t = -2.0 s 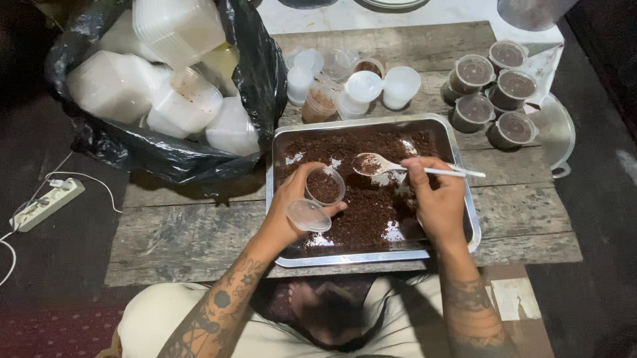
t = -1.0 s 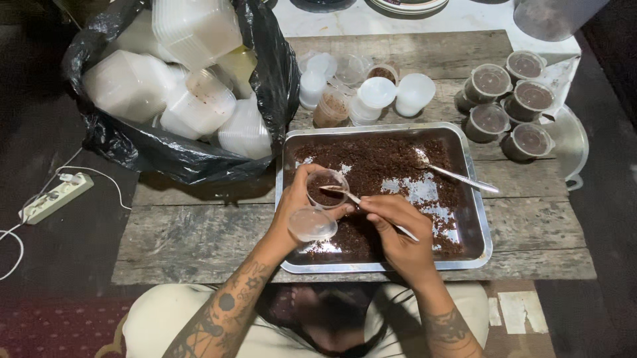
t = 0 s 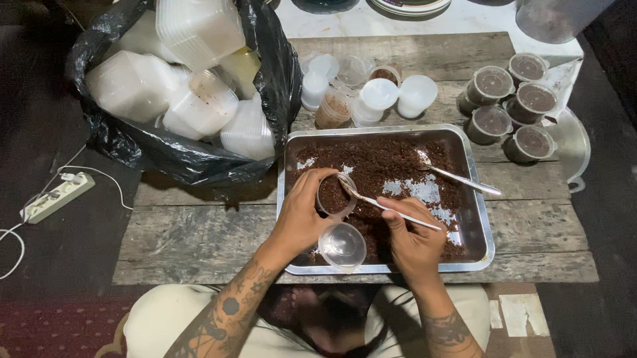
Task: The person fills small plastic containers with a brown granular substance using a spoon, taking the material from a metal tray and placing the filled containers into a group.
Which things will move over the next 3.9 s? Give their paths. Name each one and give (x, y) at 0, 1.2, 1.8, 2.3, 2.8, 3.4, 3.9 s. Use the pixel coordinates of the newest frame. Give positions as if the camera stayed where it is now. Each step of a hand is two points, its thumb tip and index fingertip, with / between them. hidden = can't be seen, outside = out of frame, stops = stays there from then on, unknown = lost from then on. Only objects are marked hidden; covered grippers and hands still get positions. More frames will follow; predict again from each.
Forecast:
white plastic spoon: (383, 207) (368, 210) (365, 212) (372, 212) (370, 212) (371, 212) (379, 209)
left hand: (340, 216)/(338, 170) (346, 222)/(339, 173) (349, 222)/(332, 178) (346, 221)/(340, 175) (351, 219)/(334, 173) (344, 216)/(333, 163) (341, 213)/(325, 167)
right hand: (384, 208)/(379, 199) (366, 210)/(358, 203) (364, 212)/(357, 206) (369, 214)/(362, 205) (365, 214)/(359, 205) (368, 212)/(360, 203) (380, 209)/(370, 201)

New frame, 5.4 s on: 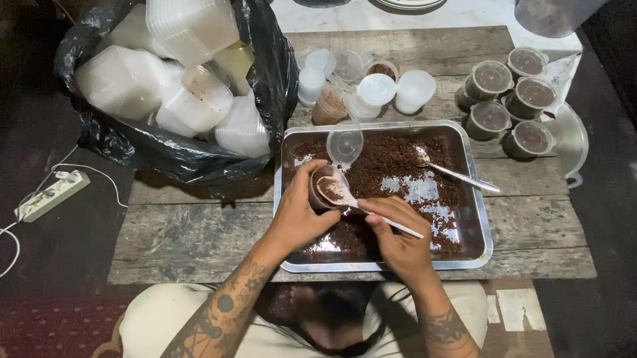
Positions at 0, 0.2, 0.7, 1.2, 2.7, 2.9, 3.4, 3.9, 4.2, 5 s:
small clear plastic cup with hinged lid: (327, 188) (326, 189) (328, 192) (325, 190) (323, 194) (329, 195) (333, 202) (332, 203) (332, 205) (333, 198)
white plastic spoon: (368, 210) (377, 209) (378, 209) (375, 212) (438, 203) (440, 203) (442, 198) (418, 206) (418, 207) (424, 204)
left hand: (334, 215)/(327, 163) (338, 210)/(323, 168) (339, 211)/(326, 166) (336, 212)/(327, 162) (344, 219)/(316, 173) (336, 215)/(328, 170) (353, 221)/(331, 180) (352, 223)/(325, 181) (352, 225)/(327, 183) (350, 217)/(328, 181)
right hand: (368, 214)/(359, 203) (379, 214)/(369, 201) (379, 212)/(370, 202) (374, 213)/(367, 205) (447, 194)/(438, 201) (451, 195)/(439, 201) (455, 194)/(442, 194) (416, 206)/(409, 207) (415, 205)/(405, 205) (423, 203)/(419, 203)

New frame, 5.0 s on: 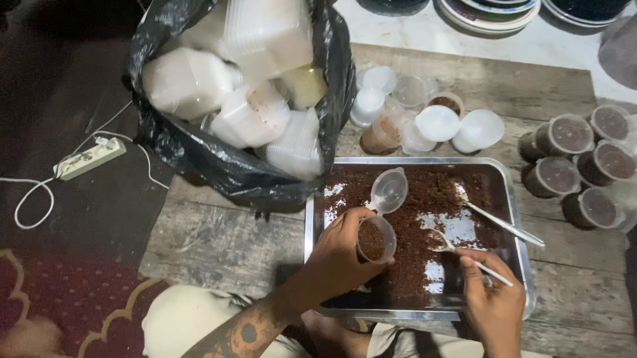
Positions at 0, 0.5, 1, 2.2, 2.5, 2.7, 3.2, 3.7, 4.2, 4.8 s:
small clear plastic cup with hinged lid: (375, 240) (372, 229) (374, 225) (382, 235) (380, 237) (379, 238) (377, 241) (378, 238) (380, 235) (379, 233)
white plastic spoon: (468, 259) (470, 248) (489, 246) (434, 261) (445, 258) (415, 257) (420, 252) (418, 246) stops
left hand: (390, 264)/(374, 220) (389, 256)/(372, 204) (372, 247)/(373, 206) (397, 262)/(381, 210) (394, 262)/(389, 213) (379, 262)/(387, 218) (383, 264)/(385, 222) (393, 262)/(385, 222) (382, 260)/(385, 217) (396, 258)/(385, 214)
right hand: (467, 258)/(461, 256) (470, 247)/(460, 246) (501, 247)/(491, 244) (439, 274)/(433, 259) (468, 264)/(443, 252) (426, 258)/(409, 254) (425, 252)/(411, 244) (428, 244)/(412, 240) (432, 246)/(415, 237) (430, 258)/(425, 242)

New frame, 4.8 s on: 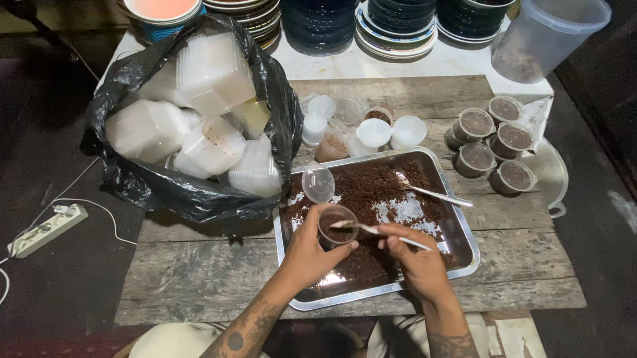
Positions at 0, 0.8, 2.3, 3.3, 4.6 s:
white plastic spoon: (380, 232) (372, 237) (413, 232) (426, 230) (408, 232)
right hand: (388, 240)/(382, 229) (379, 234)/(366, 233) (434, 225)/(411, 231) (441, 220)/(424, 228) (405, 233)/(400, 235)

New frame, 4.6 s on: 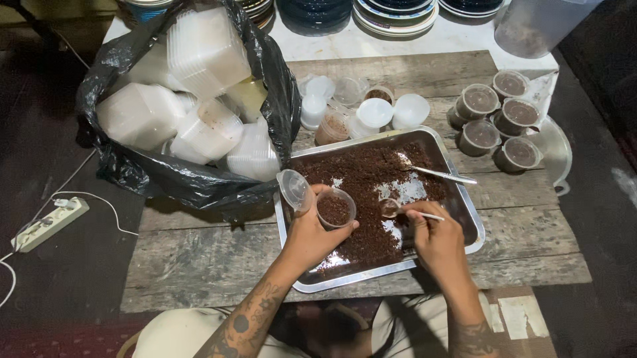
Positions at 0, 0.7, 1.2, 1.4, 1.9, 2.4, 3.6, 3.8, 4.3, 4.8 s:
small clear plastic cup with hinged lid: (335, 209) (343, 212) (341, 216) (344, 219) (348, 216) (345, 219) (345, 225) (345, 227) (345, 221) (346, 215)
white plastic spoon: (412, 212) (389, 224) (378, 216) (379, 216) (387, 216) (385, 220) (383, 220) (381, 222) (388, 216) (382, 217)
left hand: (356, 226)/(330, 191) (362, 230)/(343, 192) (351, 237)/(348, 195) (349, 240)/(349, 198) (358, 238)/(350, 195) (360, 242)/(348, 200) (352, 250)/(356, 207) (352, 249)/(356, 208) (356, 245)/(353, 202) (361, 237)/(350, 194)
right hand: (410, 213)/(404, 215) (393, 229)/(384, 222) (387, 206)/(374, 212) (383, 207)/(373, 213) (386, 209)/(381, 213) (383, 216)/(382, 218) (381, 221)/(378, 222) (377, 221)/(374, 222) (392, 212)/(383, 215) (386, 212)/(375, 211)

